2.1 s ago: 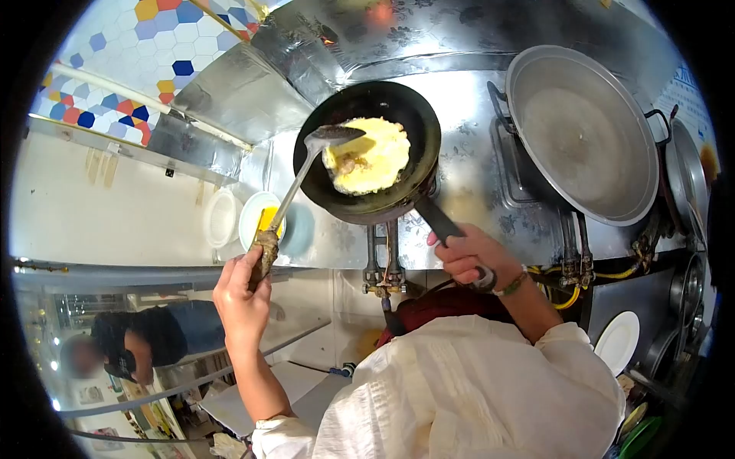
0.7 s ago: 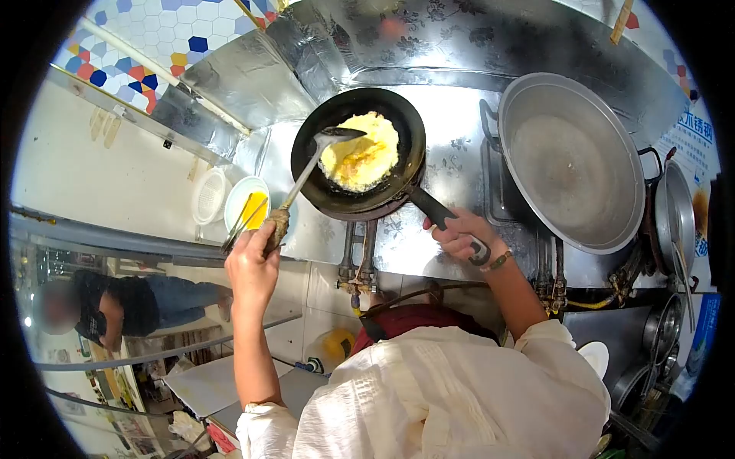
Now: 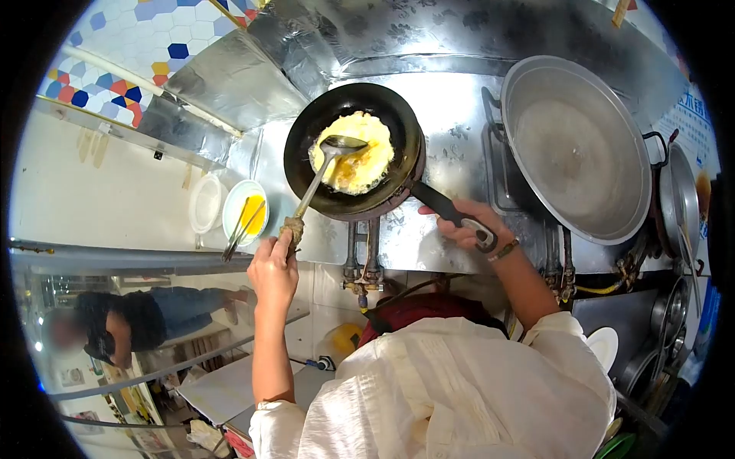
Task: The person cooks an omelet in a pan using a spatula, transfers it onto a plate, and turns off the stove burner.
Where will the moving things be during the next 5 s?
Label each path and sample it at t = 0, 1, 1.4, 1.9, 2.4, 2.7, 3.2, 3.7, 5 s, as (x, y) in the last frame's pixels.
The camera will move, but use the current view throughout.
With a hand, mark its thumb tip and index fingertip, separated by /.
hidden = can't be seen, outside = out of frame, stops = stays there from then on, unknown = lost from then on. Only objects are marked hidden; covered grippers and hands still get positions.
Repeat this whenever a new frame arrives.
metal spatula with wrapped handle: (311, 192) (343, 203) (346, 211) (348, 215) (350, 216) (353, 214) (338, 217) (317, 224) (304, 215)
yellow omelet: (354, 154) (338, 161) stops
left hand: (287, 256)/(288, 233) (319, 259)/(317, 241) (323, 260)/(328, 249) (311, 266)/(324, 257) (314, 265)/(329, 255) (317, 264)/(333, 256) (298, 280)/(315, 268) (284, 293)/(303, 278) (282, 288)/(293, 271)
right hand: (453, 200)/(424, 213) (480, 185)/(443, 201) (481, 190)/(446, 201) (476, 191)/(442, 205) (475, 193)/(442, 206) (473, 191)/(445, 201) (429, 151)/(432, 151) (379, 137)/(388, 137) outside

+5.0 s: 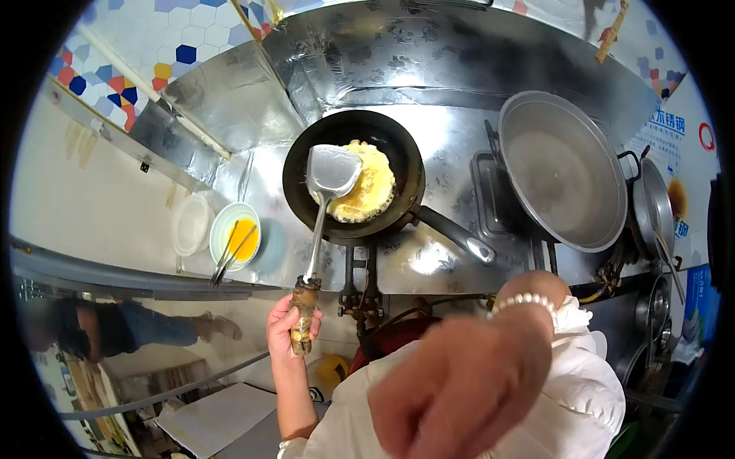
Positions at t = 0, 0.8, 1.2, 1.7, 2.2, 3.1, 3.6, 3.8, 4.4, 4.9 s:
black frying pan: (354, 176) (354, 176) (355, 174) (360, 159) (372, 172) (368, 171) stops
metal spatula with wrapped handle: (317, 235) (318, 226) (323, 227) (307, 217) (291, 210) (318, 213) (339, 217) (322, 207) (336, 219) (351, 243)
yellow omelet: (363, 185) (363, 185) (367, 184) (368, 170) (380, 172) (377, 176) (369, 179) (370, 177) (369, 178) (365, 181)
left hand: (294, 310)/(303, 293) (316, 292)/(307, 266) (304, 289)/(309, 261) (303, 303)/(293, 267) (301, 300)/(279, 265) (331, 280)/(311, 258) (346, 281)/(327, 265) (345, 269)/(319, 250) (349, 282)/(320, 259) (355, 316)/(338, 297)
right hand: outside (479, 207)/(460, 223) (464, 217)/(444, 234) (468, 238)/(458, 237) (485, 237)/(467, 240) (451, 249)/(443, 247) (445, 252)/(426, 247) (445, 253)/(426, 247) (448, 247)/(431, 245) (457, 223)/(439, 241)

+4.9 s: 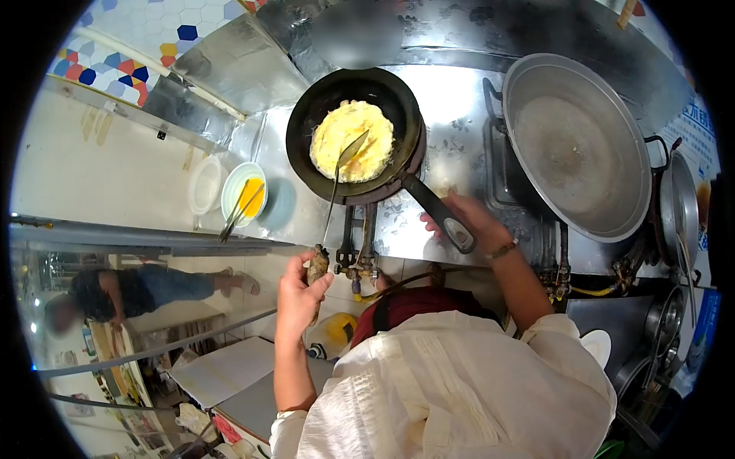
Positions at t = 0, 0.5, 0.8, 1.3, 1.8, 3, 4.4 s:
black frying pan: (354, 134) (352, 136) (351, 135) (331, 99) (325, 114) (353, 133) (355, 132)
metal spatula with wrapped handle: (332, 203) (320, 204) (312, 202) (284, 174) (293, 175) (320, 188) (344, 174)
yellow omelet: (351, 141) (351, 141) (351, 141) (343, 106) (342, 119) (359, 137) (356, 139)
left hand: (330, 276)/(316, 256) (329, 267)/(314, 249) (322, 266)/(307, 248) (304, 254)/(283, 235) (312, 252)/(289, 231) (312, 250)/(307, 223) (320, 234)/(324, 206)
right hand: (448, 189)/(429, 207) (452, 185)/(433, 204) (427, 211)/(418, 215) (425, 176)/(414, 184) (428, 180)/(417, 191) (441, 193)/(420, 204) (449, 179)/(429, 199)

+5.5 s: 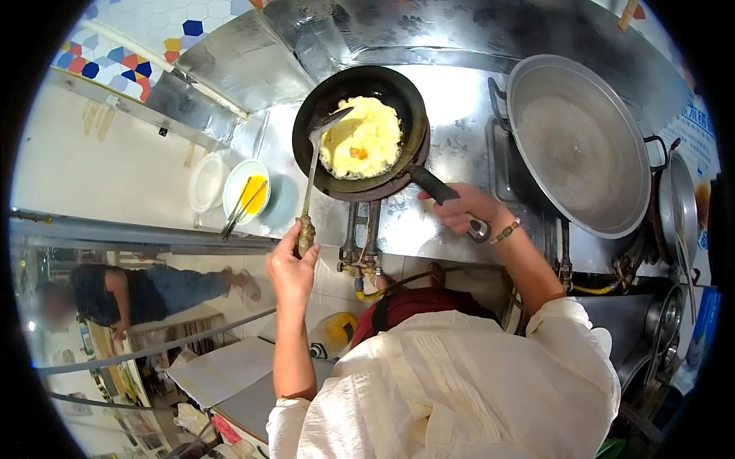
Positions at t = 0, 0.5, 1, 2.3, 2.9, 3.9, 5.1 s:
black frying pan: (359, 131) (340, 84) (343, 112) (358, 131) (358, 133) (360, 132) (338, 99)
metal spatula with wrapped handle: (310, 184) (272, 157) (284, 157) (352, 163) (334, 173) (310, 185) (280, 156)
yellow omelet: (359, 138) (354, 90) (359, 120) (364, 136) (363, 139) (366, 140) (364, 108)
left hand: (316, 247)/(298, 226) (295, 238)/(268, 213) (303, 241)/(277, 216) (330, 212)/(334, 187) (316, 236)/(314, 208) (301, 252)/(290, 222) (292, 234)/(267, 207)
right hand: (444, 193)/(424, 201) (436, 159)/(411, 161) (448, 185)/(426, 186) (449, 194)/(423, 199) (451, 191)/(422, 198) (450, 188)/(424, 196) (431, 164)/(410, 165)

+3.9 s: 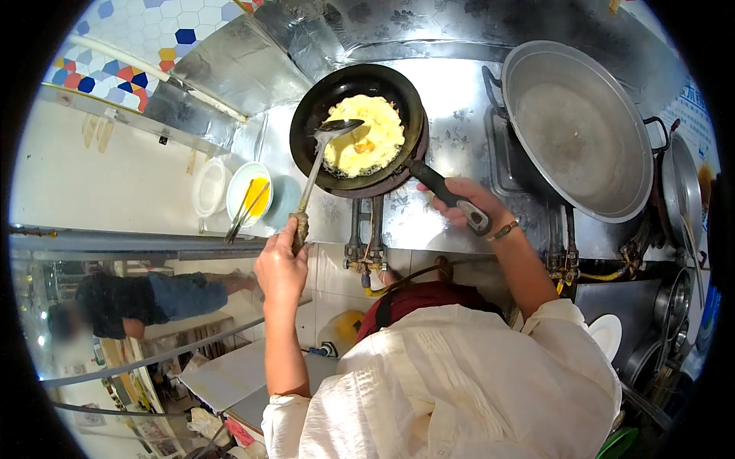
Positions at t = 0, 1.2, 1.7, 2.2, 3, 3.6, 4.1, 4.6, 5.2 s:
black frying pan: (357, 129) (334, 97) (355, 127) stops
metal spatula with wrapped handle: (310, 184) (278, 157) (298, 163) (328, 186) (346, 178) (349, 157) (344, 150) (333, 160) (322, 175)
yellow omelet: (363, 135) (360, 104) (357, 134) stops
left hand: (305, 250)/(293, 221) (294, 233)/(268, 207) (308, 237)/(286, 211) (323, 254)/(311, 228) (332, 240)/(329, 212) (337, 205)/(335, 180) (338, 199)/(333, 173) (332, 218)/(324, 191) (323, 234)/(310, 211)
right hand: (450, 179)/(425, 188) (428, 155)/(407, 157) (439, 191)/(422, 188) (437, 204)/(419, 194) (442, 187)/(422, 191) (462, 177)/(428, 193) (461, 179)/(428, 192) (463, 180)/(431, 195) (484, 190)/(448, 202)

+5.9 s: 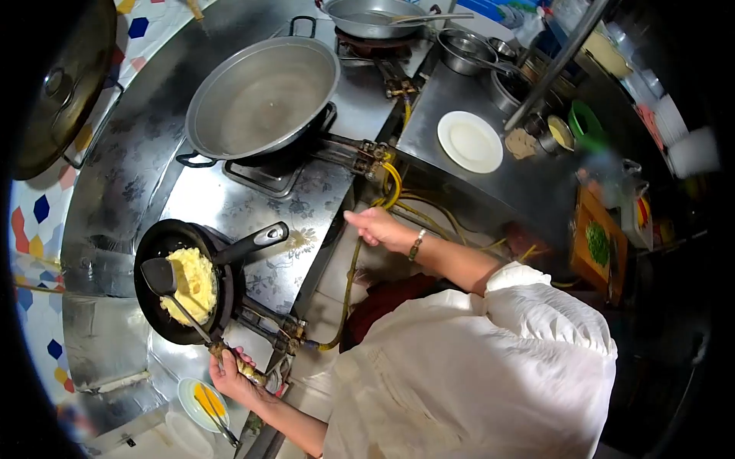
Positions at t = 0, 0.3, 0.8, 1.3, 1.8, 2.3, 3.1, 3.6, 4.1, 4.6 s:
metal spatula with wrapped handle: (197, 327) (195, 336) (184, 339) (175, 345) (210, 340) (213, 341) (184, 333) (177, 301) (180, 302) (158, 336)
white plate: (470, 141) (470, 141) (468, 143) (450, 133) stops
left hand: (223, 350)/(218, 349) (221, 359)/(219, 356) (208, 362)/(210, 359) (205, 359)/(201, 358) (247, 351)/(237, 357) (251, 359)/(239, 360) (228, 353)/(218, 358) (210, 331)/(187, 322) (209, 341)/(191, 327) (201, 360)/(181, 364)
right hand: (347, 217)/(359, 230) (428, 187)/(422, 185) (487, 166)/(485, 164) (433, 166)/(433, 173) (270, 198)/(267, 213) (228, 234)/(245, 252) (234, 250)/(240, 261) (235, 253)/(241, 261) (232, 249)/(240, 261) (232, 253)/(230, 256)

